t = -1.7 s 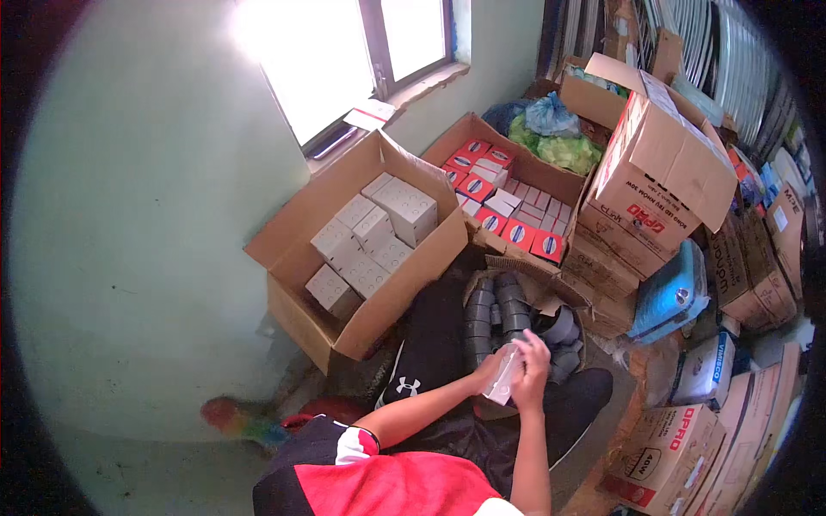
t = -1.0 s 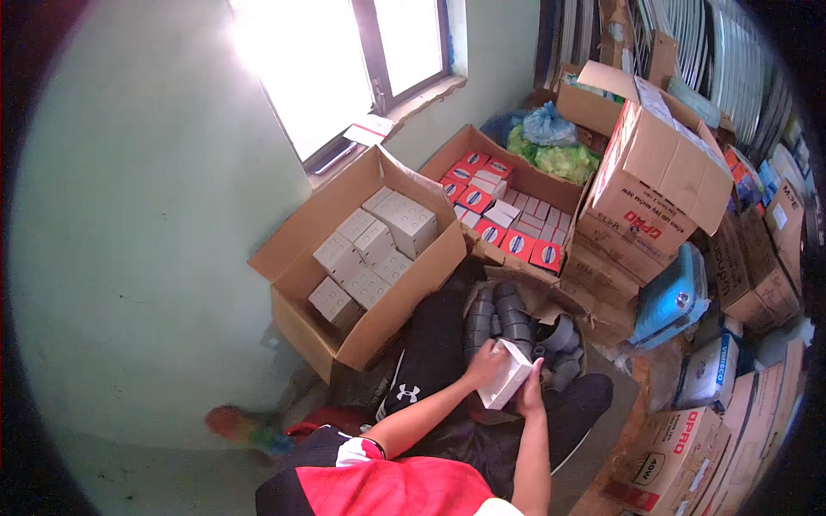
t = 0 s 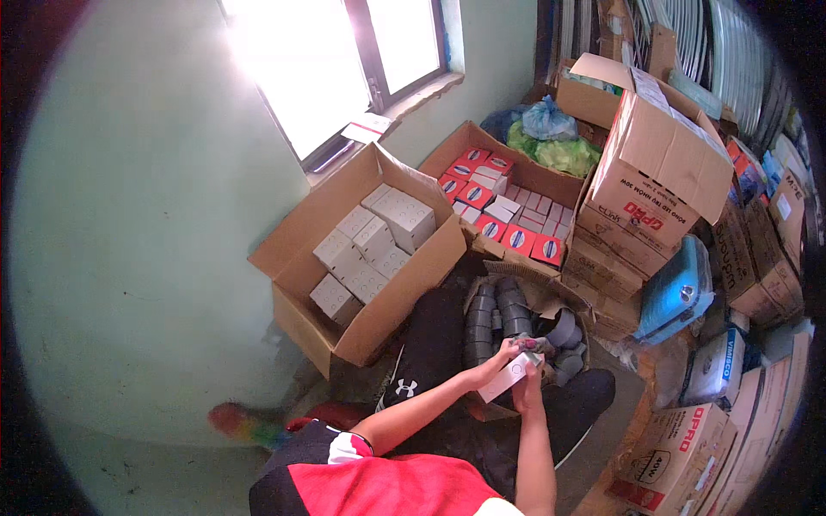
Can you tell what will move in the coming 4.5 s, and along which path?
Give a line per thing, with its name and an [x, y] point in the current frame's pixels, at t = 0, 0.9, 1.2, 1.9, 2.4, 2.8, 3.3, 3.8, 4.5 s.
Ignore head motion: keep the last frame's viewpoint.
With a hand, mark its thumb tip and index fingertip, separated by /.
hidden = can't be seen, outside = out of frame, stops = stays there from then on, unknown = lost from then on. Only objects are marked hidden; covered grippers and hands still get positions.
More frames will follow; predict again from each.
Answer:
white plastic electrical box: [506, 377] [531, 374] [544, 378] [521, 387] [517, 401] [518, 400] [354, 257] [341, 303] [351, 306]
dark patterned cleaning rag: [529, 346] [554, 394] [538, 376] [503, 341] [525, 355] [535, 363] [545, 371] stops
left hand: [518, 351]/[521, 344] [535, 386]/[553, 369] [526, 385]/[548, 370] [496, 336]/[502, 324] [527, 349]/[528, 328] [523, 402]/[524, 365] [357, 262]/[334, 258] [341, 300]/[331, 283] [344, 314]/[343, 308]
right hand: [529, 363]/[532, 346] [569, 361]/[542, 340] [580, 364]/[552, 342] [561, 356]/[531, 336] [547, 359]/[521, 346] [545, 353]/[511, 357] [562, 362]/[545, 363] stops

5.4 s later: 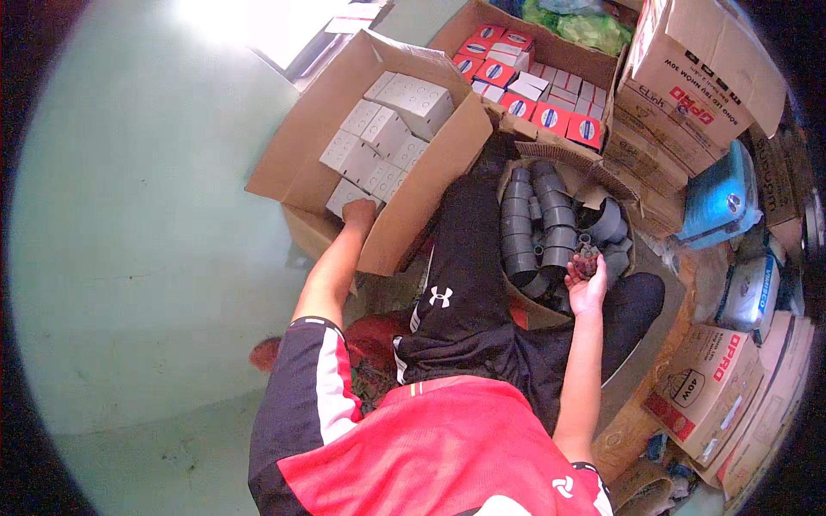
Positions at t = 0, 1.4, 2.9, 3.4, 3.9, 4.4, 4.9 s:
white plastic electrical box: [394, 135] [398, 134] [538, 247] [547, 262] [546, 268] [543, 294] [550, 292]
dark patterned cleaning rag: [585, 263] [579, 260] [582, 256] [543, 269] [559, 266] [559, 264] hidden
left hand: [368, 211]/[366, 211] [392, 151]/[382, 135] [503, 223]/[532, 228] [521, 231]/[539, 239] [533, 234]/[551, 246] [546, 246]/[561, 255] [539, 250]/[554, 260]
right hand: [602, 255]/[586, 254] [597, 250]/[587, 248] [579, 250]/[579, 268] [538, 269]/[548, 243] [550, 260]/[565, 237] [546, 261]/[559, 236] [535, 269]/[540, 246]

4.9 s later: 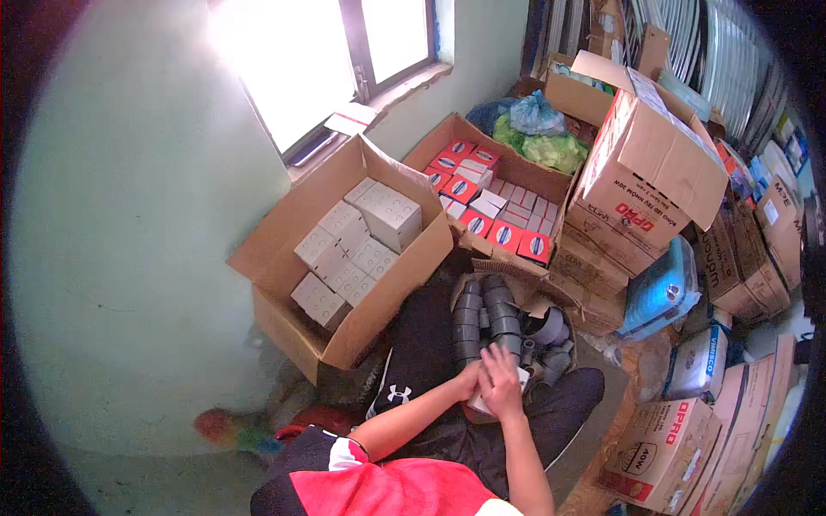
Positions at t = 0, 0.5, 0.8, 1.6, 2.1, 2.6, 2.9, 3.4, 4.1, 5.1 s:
white plastic electrical box: [497, 391] [493, 369] [488, 386] [493, 385] [494, 393] [492, 370] [487, 388] [494, 373] stops
dark patterned cleaning rag: hidden hidden hidden hidden hidden [484, 372] [490, 358] [484, 365] [534, 356] [493, 352]
left hand: [486, 354]/[500, 363] [476, 348]/[491, 352] [482, 349]/[494, 357] [485, 349]/[498, 360] [480, 351]/[496, 359] [472, 343]/[486, 351] [475, 347]/[491, 355] [471, 345]/[488, 350] [474, 339]/[493, 346] [497, 359]/[488, 346]
right hand: [484, 371]/[489, 351] [471, 380]/[475, 359] [483, 367]/[493, 344] [496, 360]/[507, 341] [479, 369]/[486, 350] [474, 375]/[482, 354] [482, 363]/[491, 343] [476, 375]/[486, 352] [536, 351]/[535, 344] [481, 383]/[495, 369]

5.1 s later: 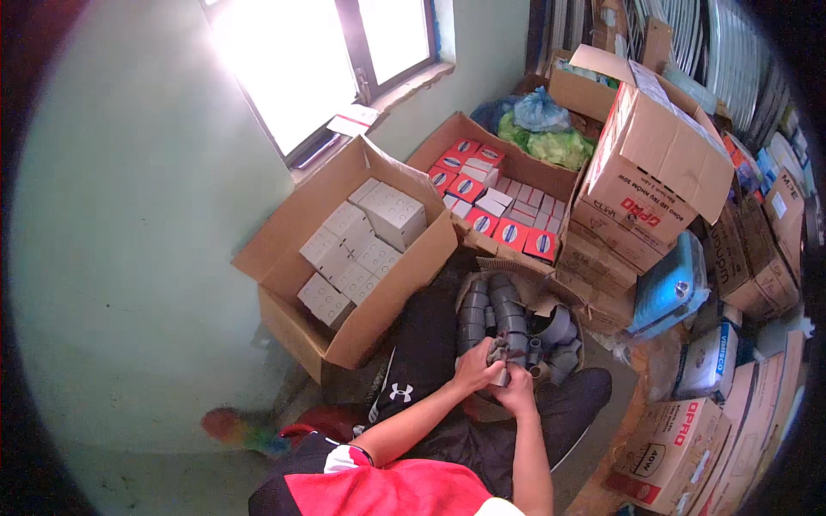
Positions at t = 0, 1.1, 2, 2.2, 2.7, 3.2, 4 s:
white plastic electrical box: [499, 368] [505, 355] [511, 357] [510, 355] [508, 355] [527, 342] [513, 331]
dark patterned cleaning rag: [498, 351] [510, 358] [503, 347] [507, 347] [517, 359] [496, 375] [493, 357]
left hand: [502, 359]/[494, 345] [511, 359]/[514, 343] [505, 354]/[511, 335] [510, 358]/[514, 340] [512, 361]/[520, 345] [501, 349]/[512, 349] [500, 341]/[496, 331]
right hand: [486, 382]/[500, 368] [501, 364]/[512, 363] [506, 364]/[515, 360] [505, 360]/[514, 356] [505, 364]/[516, 363] [543, 353]/[546, 346] [489, 360]/[485, 357]

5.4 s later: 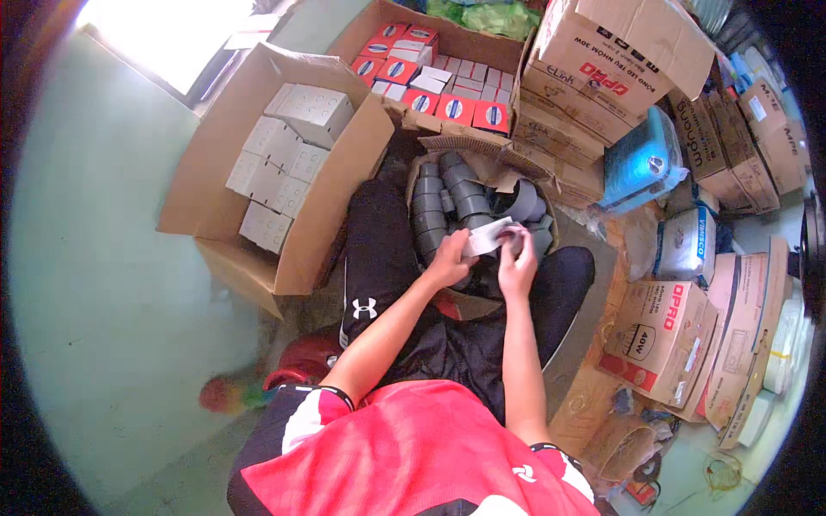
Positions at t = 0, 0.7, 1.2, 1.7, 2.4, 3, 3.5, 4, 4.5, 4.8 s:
white plastic electrical box: [488, 237] [492, 234] [491, 239] [493, 265] [465, 254] [461, 242] [467, 251] [473, 255] [463, 246] [454, 224]
dark patterned cleaning rag: [508, 241] [479, 252] [495, 246] [525, 229] [475, 258] [465, 257] [482, 258] [490, 267] [504, 266] [475, 266]
left hand: [475, 261]/[470, 240] [474, 259]/[472, 241] [473, 261]/[473, 240] [467, 278]/[477, 256] [458, 271]/[468, 250] [444, 216]/[468, 221] [472, 234]/[470, 212] [485, 249]/[477, 214] [470, 227]/[464, 210] [427, 201]/[461, 203]
right hand: [505, 240]/[508, 232] [476, 255]/[476, 243] [494, 242]/[497, 230] [531, 231]/[525, 226] [468, 287]/[482, 247] [464, 264]/[469, 245] [476, 258]/[467, 245] [485, 257]/[478, 247] [513, 252]/[506, 256] [464, 268]/[474, 251]

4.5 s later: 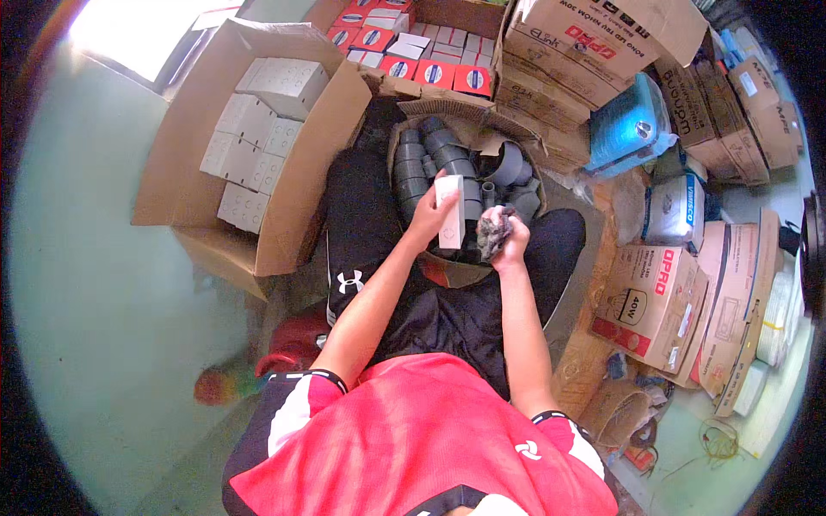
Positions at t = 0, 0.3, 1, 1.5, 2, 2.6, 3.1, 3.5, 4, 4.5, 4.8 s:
white plastic electrical box: [449, 212] [438, 189] [447, 186] [434, 181] [456, 196] [469, 197] [455, 204] [453, 198] [457, 201] [478, 209] [472, 246]
dark patterned cleaning rag: [493, 231] [463, 232] [472, 226] [491, 218] [457, 197] [473, 205] [505, 185] [491, 215] [490, 223] [477, 242] [458, 271]
left hand: [455, 191]/[448, 174] [410, 167]/[444, 167] [433, 204]/[426, 172] [426, 199]/[402, 171] [445, 209]/[427, 174] [459, 200]/[447, 180] [433, 185]/[429, 175] [425, 183]/[451, 183] [432, 182]/[444, 186] [447, 200]/[447, 174] [428, 243]/[437, 208]
right hand: [502, 216]/[495, 220] [452, 234]/[461, 216] [460, 224]/[472, 211] [484, 204]/[490, 193] [459, 216]/[461, 199] [464, 215]/[467, 202] [511, 191]/[522, 186] [472, 210]/[466, 202] [494, 196]/[482, 190] [487, 210]/[465, 212] [466, 241]/[445, 246]

